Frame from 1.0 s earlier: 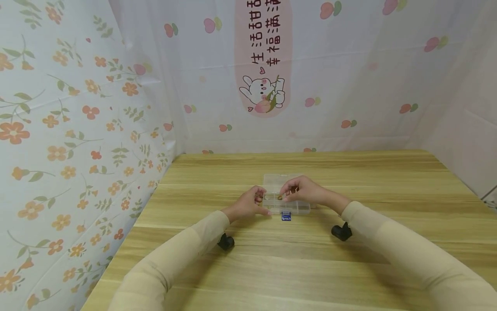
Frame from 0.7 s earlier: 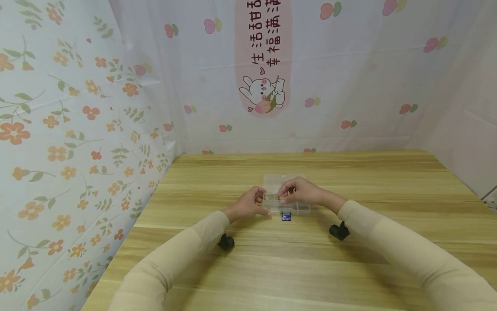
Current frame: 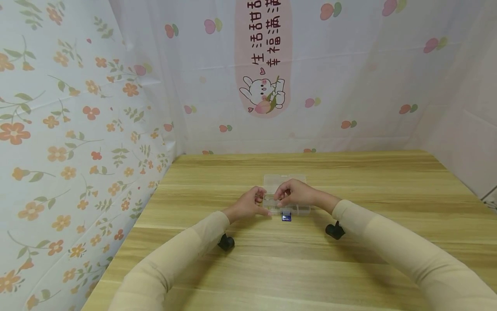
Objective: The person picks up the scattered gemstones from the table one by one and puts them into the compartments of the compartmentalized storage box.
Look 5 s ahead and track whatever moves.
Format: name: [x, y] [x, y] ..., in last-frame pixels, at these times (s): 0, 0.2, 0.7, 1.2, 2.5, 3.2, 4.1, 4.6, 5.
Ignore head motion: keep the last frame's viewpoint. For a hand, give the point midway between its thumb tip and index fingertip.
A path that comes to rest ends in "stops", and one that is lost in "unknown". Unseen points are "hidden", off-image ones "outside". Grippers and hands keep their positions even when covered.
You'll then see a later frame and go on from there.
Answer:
right hand: [279, 204] [280, 204] [280, 205] [280, 205] [302, 197] [321, 194] [340, 208] [343, 213] [345, 216]

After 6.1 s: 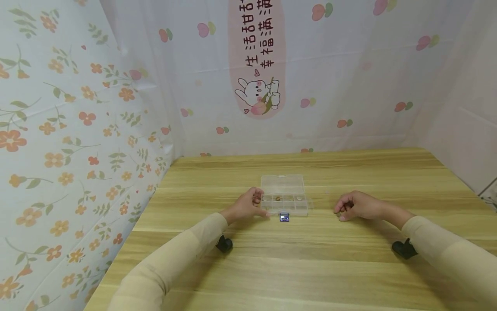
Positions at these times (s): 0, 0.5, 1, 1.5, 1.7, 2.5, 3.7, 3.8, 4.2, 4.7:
small clear gemstone: [338, 215] [338, 215] [338, 215] [337, 216] [336, 215] [327, 208] [303, 200] [300, 199] [294, 200] [289, 201]
right hand: [342, 217] [342, 217] [342, 218] [341, 218] [340, 216] [332, 208] [306, 201] [304, 201] [297, 201] [292, 201]

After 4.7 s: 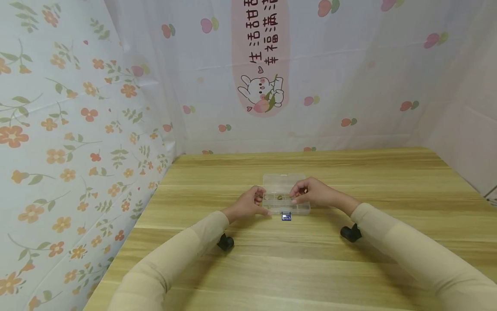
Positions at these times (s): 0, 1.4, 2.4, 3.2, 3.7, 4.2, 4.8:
right hand: [295, 200] [296, 205] [306, 195] [324, 185] [329, 184] [330, 187] [331, 191]

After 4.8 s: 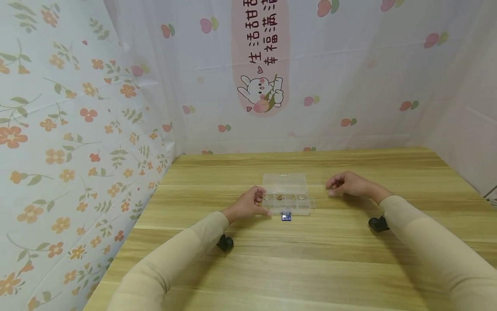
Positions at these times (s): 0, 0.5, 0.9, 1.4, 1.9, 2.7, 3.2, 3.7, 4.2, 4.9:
small clear gemstone: [328, 190] [328, 190] [328, 191] [328, 192] [327, 192] [319, 191] [314, 195] [306, 200] [303, 205] [303, 205]
right hand: [331, 191] [331, 193] [331, 193] [331, 193] [331, 193] [323, 192] [317, 196] [309, 201] [306, 206] [306, 206]

